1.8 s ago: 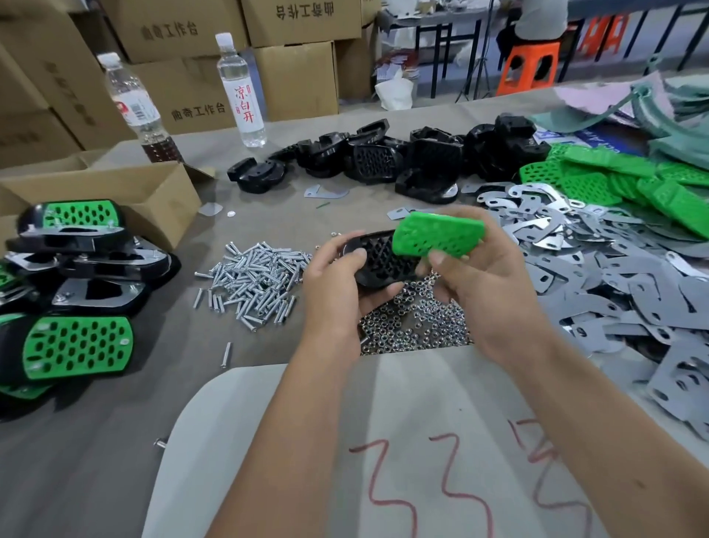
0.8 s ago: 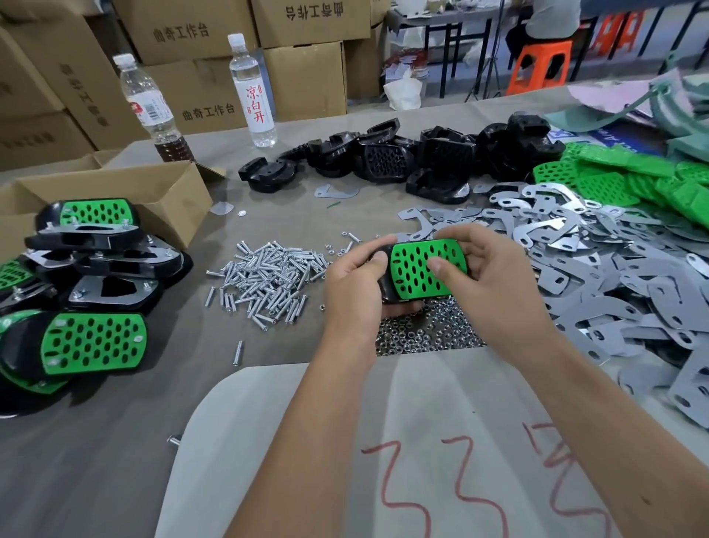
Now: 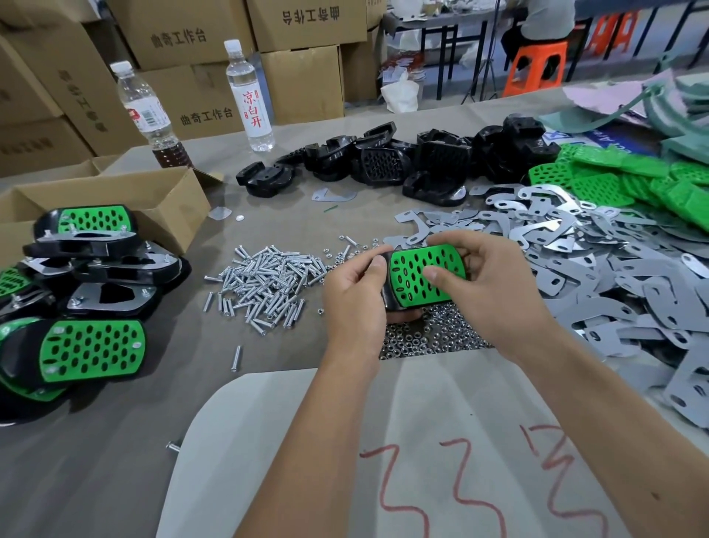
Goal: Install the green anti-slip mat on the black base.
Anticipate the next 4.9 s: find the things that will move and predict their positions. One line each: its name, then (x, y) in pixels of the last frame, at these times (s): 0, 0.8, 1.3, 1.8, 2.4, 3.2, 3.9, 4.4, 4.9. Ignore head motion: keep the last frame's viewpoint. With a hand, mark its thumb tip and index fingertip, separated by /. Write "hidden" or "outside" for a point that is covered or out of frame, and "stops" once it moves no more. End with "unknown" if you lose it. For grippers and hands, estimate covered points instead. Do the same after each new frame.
black plastic base: (421, 276) (425, 268) (426, 261) (420, 265) (425, 259) (419, 264) (402, 267) (411, 268) (407, 262)
green perforated anti-slip mat: (427, 275) (437, 267) (437, 260) (433, 264) (437, 259) (425, 264) (412, 266) (423, 267) (416, 264)
left hand: (378, 260)/(396, 250) (432, 276)/(416, 253) (419, 263)/(419, 256) (400, 250)/(408, 256) (397, 255)/(401, 258) (383, 239)/(393, 265) (377, 247)/(393, 256) (384, 266)/(396, 262) (384, 258)/(391, 255)
right hand: (424, 270)/(426, 243) (446, 262)/(434, 250) (452, 263)/(431, 245) (442, 267)/(427, 250) (445, 263)/(432, 243) (425, 270)/(421, 255) (438, 259)/(413, 257) (448, 254)/(431, 251) (441, 256)/(431, 256)

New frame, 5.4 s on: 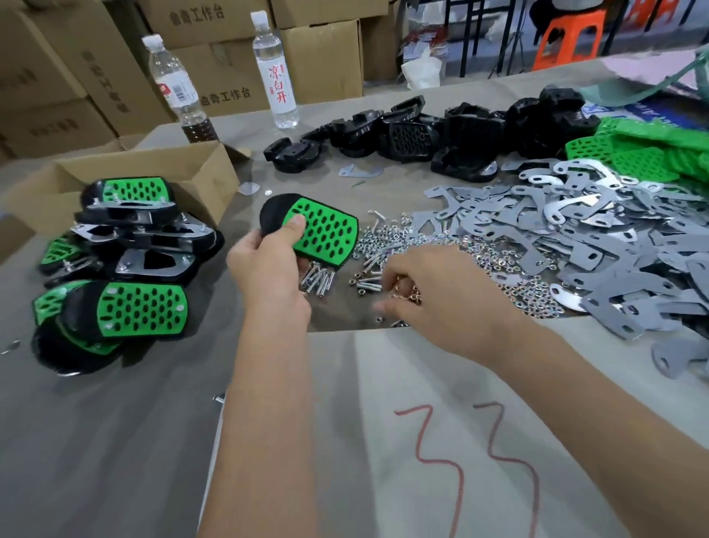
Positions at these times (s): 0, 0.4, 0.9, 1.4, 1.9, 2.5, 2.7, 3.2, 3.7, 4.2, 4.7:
black plastic base: (309, 228) (360, 252) (402, 258) (413, 258) (422, 251) (419, 247) (406, 249) (424, 235) (432, 237) (434, 245) (348, 233)
green perforated anti-slip mat: (321, 232) (365, 260) (406, 271) (417, 271) (424, 265) (422, 261) (412, 262) (430, 236) (437, 238) (433, 261) (353, 243)
silver screw: hidden hidden (425, 236) (434, 241) (443, 231) (443, 213) (445, 217) (443, 234) (450, 236) (403, 224) (357, 212)
silver screw: hidden (404, 318) (404, 318) (404, 318) (404, 318) (404, 318) (404, 318) (404, 318) (404, 318) (404, 318) (419, 281)
left hand: (302, 219)/(293, 221) (362, 234)/(358, 239) (410, 236)/(406, 240) (424, 231)/(407, 240) (425, 229)/(436, 221) (423, 226)/(429, 227) (412, 224)/(406, 239) (436, 234)/(426, 234) (443, 238)/(433, 231) (435, 228)/(443, 220) (336, 206)/(351, 223)
right hand: (377, 304)/(390, 298) (409, 256)/(404, 254) (437, 242)/(438, 241) (444, 243)/(444, 248) (447, 233)/(431, 238) (445, 225)/(444, 221) (457, 226)/(445, 214) (450, 243)/(449, 256) (454, 241)/(451, 253) (451, 219)/(442, 234) (393, 321)/(396, 314)

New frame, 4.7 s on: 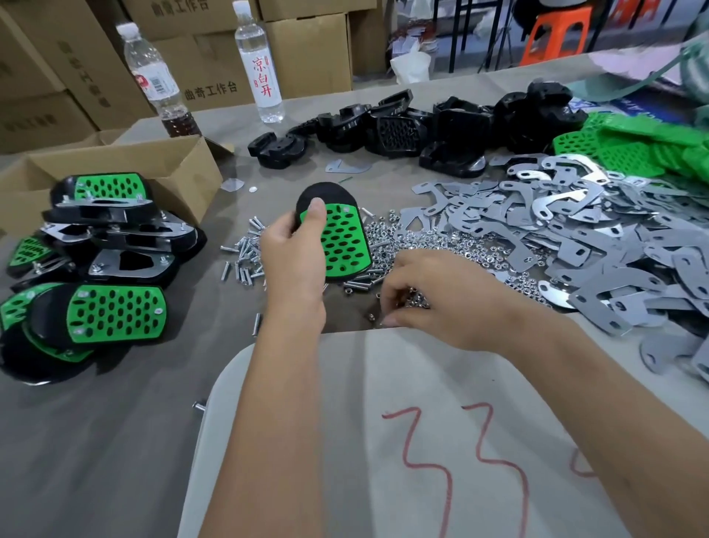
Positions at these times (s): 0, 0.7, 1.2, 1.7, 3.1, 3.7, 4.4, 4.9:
black plastic base: (333, 231) (416, 250) (419, 231) (418, 232) (432, 267) (436, 269) (357, 233) (286, 220)
green perforated anti-slip mat: (339, 241) (417, 258) (424, 232) (423, 231) (428, 271) (431, 272) (357, 240) (294, 225)
silver screw: (342, 209) hidden hidden hidden hidden hidden (376, 227) (282, 195)
silver screw: (406, 279) (426, 223) (433, 223) (435, 226) (441, 249) (400, 229) (356, 207) (259, 221)
left hand: (321, 203)/(336, 220) (417, 251)/(409, 218) (423, 246)/(430, 221) (422, 242)/(432, 214) (414, 255)/(433, 225) (418, 255)/(437, 223) (345, 227)/(347, 197) (314, 238)/(298, 222)
right hand: (380, 320)/(383, 313) (443, 227)/(437, 228) (449, 222)/(443, 229) (441, 225)/(440, 233) (445, 256)/(445, 233) (445, 254)/(453, 238) (389, 212)/(398, 197) (354, 268)/(361, 266)

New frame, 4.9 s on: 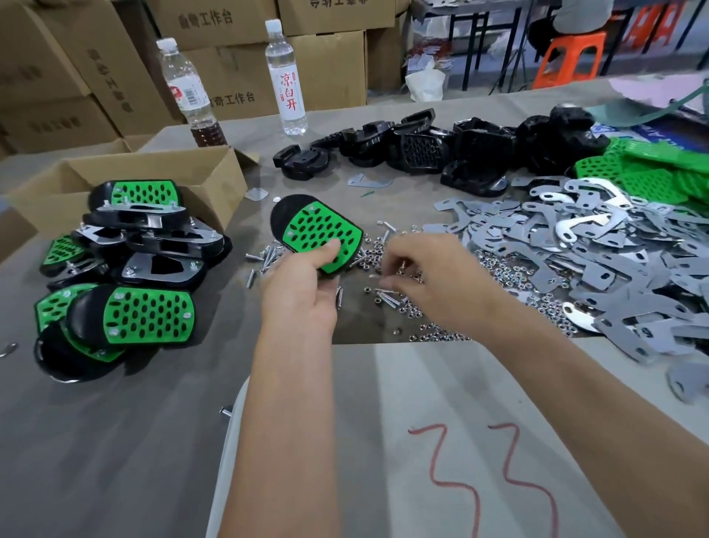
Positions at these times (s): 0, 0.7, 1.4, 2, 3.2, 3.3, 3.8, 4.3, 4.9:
black plastic base: (316, 233) (407, 234) (429, 218) (438, 233) (427, 233) (432, 234) (424, 238) (438, 241) (479, 265)
green perforated anti-slip mat: (323, 237) (412, 243) (434, 226) (444, 239) (434, 239) (439, 240) (431, 245) (443, 250) (484, 267)
silver screw: (314, 209) (415, 215) (437, 192) (441, 204) (431, 206) (436, 206) (431, 212) (449, 217) hidden
silver screw: (291, 233) (391, 226) (403, 216) (413, 227) hidden hidden hidden hidden hidden
silver screw: hidden (433, 274) hidden hidden (455, 262) hidden hidden hidden (496, 288)
left hand: (342, 251)/(327, 235) (427, 264)/(389, 215) (435, 236)/(407, 204) (445, 243)/(413, 221) (396, 226)/(404, 224) (403, 225)/(410, 223) (396, 229)/(406, 229) (414, 230)/(421, 228) (470, 257)/(463, 244)
right hand: (380, 282)/(388, 280) (447, 278)/(444, 283) (457, 252)/(442, 238) (459, 258)/(450, 250) (462, 254)/(441, 264) (458, 262)/(443, 261) (450, 257)/(447, 266) (454, 259)/(466, 263) (641, 275)/(652, 271)

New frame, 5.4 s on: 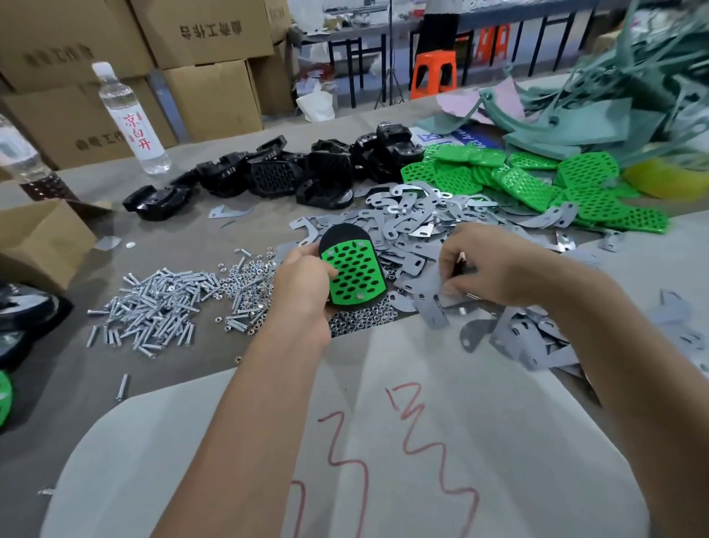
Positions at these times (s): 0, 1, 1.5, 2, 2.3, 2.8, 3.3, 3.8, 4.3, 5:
black plastic base: (351, 265) (250, 283) (273, 281) (275, 276) (280, 277) (280, 279) (286, 283) (288, 277) (286, 288) (300, 281)
green perforated anti-slip mat: (353, 272) (241, 301) hidden hidden hidden hidden hidden hidden hidden hidden
silver screw: hidden hidden hidden (295, 256) (297, 255) (295, 255) (300, 259) (301, 251) (299, 262) (310, 257)
silver screw: hidden hidden hidden (267, 253) (270, 255) (269, 255) (274, 259) (275, 257) (275, 266) (280, 266)
silver screw: (364, 295) (270, 311) (281, 312) (292, 313) (296, 313) (298, 310) (300, 314) (311, 309) (307, 321) (310, 321)
curved metal bracket plate: (452, 297) (324, 272) (295, 272) (297, 276) (302, 277) (301, 276) (304, 280) (308, 274) (308, 284) (316, 281)
left hand: (330, 279)/(333, 243) (257, 244)/(261, 265) (236, 258)/(283, 255) (244, 250)/(289, 254) (273, 264)/(297, 259) (280, 305)/(294, 268) (285, 314)/(301, 272) (289, 305)/(296, 277) (292, 309)/(296, 287) (303, 291)/(303, 279)
right hand: (447, 289)/(445, 280) (327, 252)/(317, 243) (292, 269)/(299, 268) (295, 273)/(303, 278) (298, 271)/(306, 277) (294, 277)/(315, 272) (298, 284)/(339, 276) (301, 277)/(341, 268) (298, 288)/(339, 276) (308, 281)/(303, 273)

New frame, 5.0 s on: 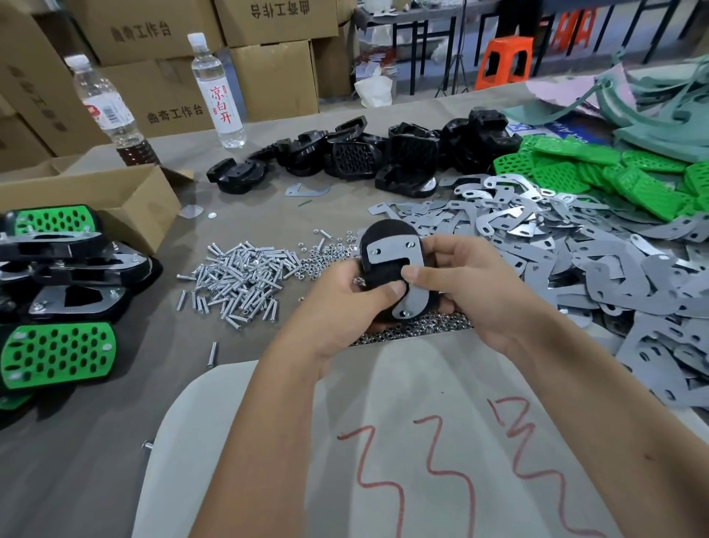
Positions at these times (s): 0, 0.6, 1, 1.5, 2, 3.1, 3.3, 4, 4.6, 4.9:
black plastic base: (395, 270) (392, 264) (400, 261) (570, 191) (593, 201) (553, 206) (528, 205) (425, 244) (402, 251) (396, 255)
silver screw: (410, 245) (411, 246) (416, 239) (601, 174) (629, 187) (580, 187) (552, 185) (440, 221) (414, 228) (408, 232)
silver screw: (377, 252) (374, 256) (378, 250) (563, 166) (594, 172) (546, 181) (520, 180) (409, 223) (383, 235) (369, 241)
silver screw: (403, 314) (403, 311) (413, 308) (547, 231) (563, 231) (530, 238) (512, 240) (428, 283) (406, 293) (394, 299)
curved metal bracket plate: (413, 272) (412, 272) (418, 268) (580, 196) (602, 205) (562, 208) (536, 208) (438, 245) (418, 253) (412, 259)
curved metal bracket plate: hidden hidden hidden hidden hidden hidden (396, 232) (345, 267) (374, 272) (370, 272)
left hand: (399, 281)/(399, 269) (387, 266)/(385, 254) (395, 258)/(390, 254) (472, 262)/(513, 231) (477, 223)/(472, 227) (448, 244)/(435, 229) (376, 212)/(388, 211) (341, 249)/(343, 251) (375, 260)/(362, 252) (367, 259)/(359, 254)
right hand: (404, 270)/(400, 262) (398, 262)/(387, 244) (402, 257)/(406, 248) (577, 184)/(575, 185) (605, 190)/(612, 193) (558, 192)/(562, 190) (532, 194)/(531, 195) (428, 235)/(425, 228) (409, 251)/(404, 242) (401, 255)/(397, 244)

